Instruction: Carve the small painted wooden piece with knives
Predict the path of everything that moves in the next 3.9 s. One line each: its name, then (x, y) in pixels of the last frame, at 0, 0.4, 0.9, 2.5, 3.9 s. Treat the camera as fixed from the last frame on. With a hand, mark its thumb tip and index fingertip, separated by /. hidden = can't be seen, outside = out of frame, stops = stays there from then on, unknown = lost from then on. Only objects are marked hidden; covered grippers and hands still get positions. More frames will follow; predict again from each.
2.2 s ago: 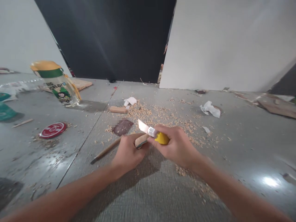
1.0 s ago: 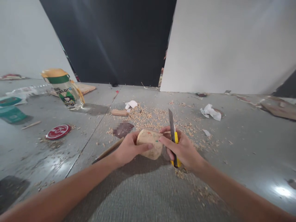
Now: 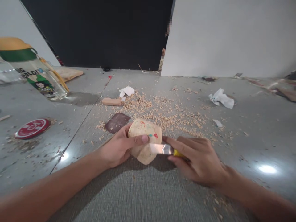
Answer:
small painted wooden piece: (145, 141) (144, 140) (144, 142) (145, 151) (141, 151)
yellow utility knife: (172, 151) (172, 154) (180, 137) (166, 168) (174, 149)
left hand: (150, 139)/(152, 131) (149, 135)/(150, 129) (149, 137)/(148, 129) (145, 124)/(143, 139) (138, 120)/(138, 140)
right hand: (171, 151)/(165, 138) (170, 157)/(163, 146) (178, 139)/(173, 132) (159, 177)/(156, 167) (173, 149)/(165, 138)

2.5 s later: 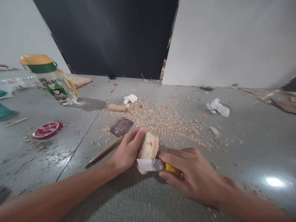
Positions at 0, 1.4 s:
yellow utility knife: (165, 166) (172, 150)
left hand: (148, 128)/(146, 142) (142, 125)/(142, 143)
right hand: (159, 173)/(157, 166) (171, 150)/(165, 142)

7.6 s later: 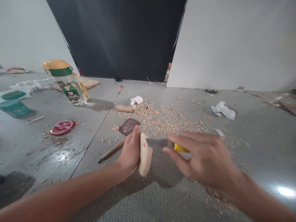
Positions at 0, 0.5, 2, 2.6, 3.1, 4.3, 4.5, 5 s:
yellow utility knife: (173, 146) (172, 157) (182, 142) (182, 141) (174, 155) (172, 158) stops
right hand: (169, 146)/(169, 142) (164, 162)/(167, 159) (174, 148)/(174, 143) (174, 147)/(174, 142) (168, 157)/(169, 153) (165, 161)/(168, 158) (166, 160)/(167, 156) (166, 160)/(168, 158)

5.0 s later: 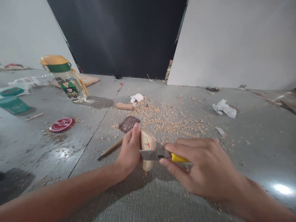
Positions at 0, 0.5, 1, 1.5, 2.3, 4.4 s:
small painted wooden piece: (148, 150) (146, 152) (148, 150) (148, 150) (139, 148) (149, 146)
yellow utility knife: (170, 157) (173, 150) (171, 156) (171, 156) (179, 143) (177, 139)
left hand: (139, 123)/(140, 142) (137, 124)/(139, 142) (139, 122)/(140, 142) (139, 123)/(140, 143) (137, 123)/(141, 137) (154, 123)/(156, 135)
right hand: (164, 159)/(166, 157) (168, 150)/(169, 145) (163, 159)/(165, 154) (164, 159)/(165, 154) (174, 145)/(174, 143) (172, 139)/(172, 133)

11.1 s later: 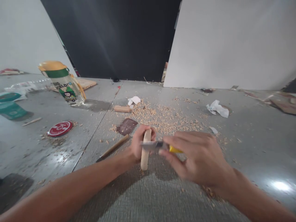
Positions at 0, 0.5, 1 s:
small painted wooden piece: (146, 150) (141, 145) (147, 143)
yellow utility knife: (168, 147) (179, 134) (173, 138)
left hand: (152, 127)/(152, 142) (153, 127)/(154, 140) (160, 136)/(167, 144)
right hand: (168, 144)/(167, 139) (166, 136)/(166, 130) (159, 144)/(161, 144)

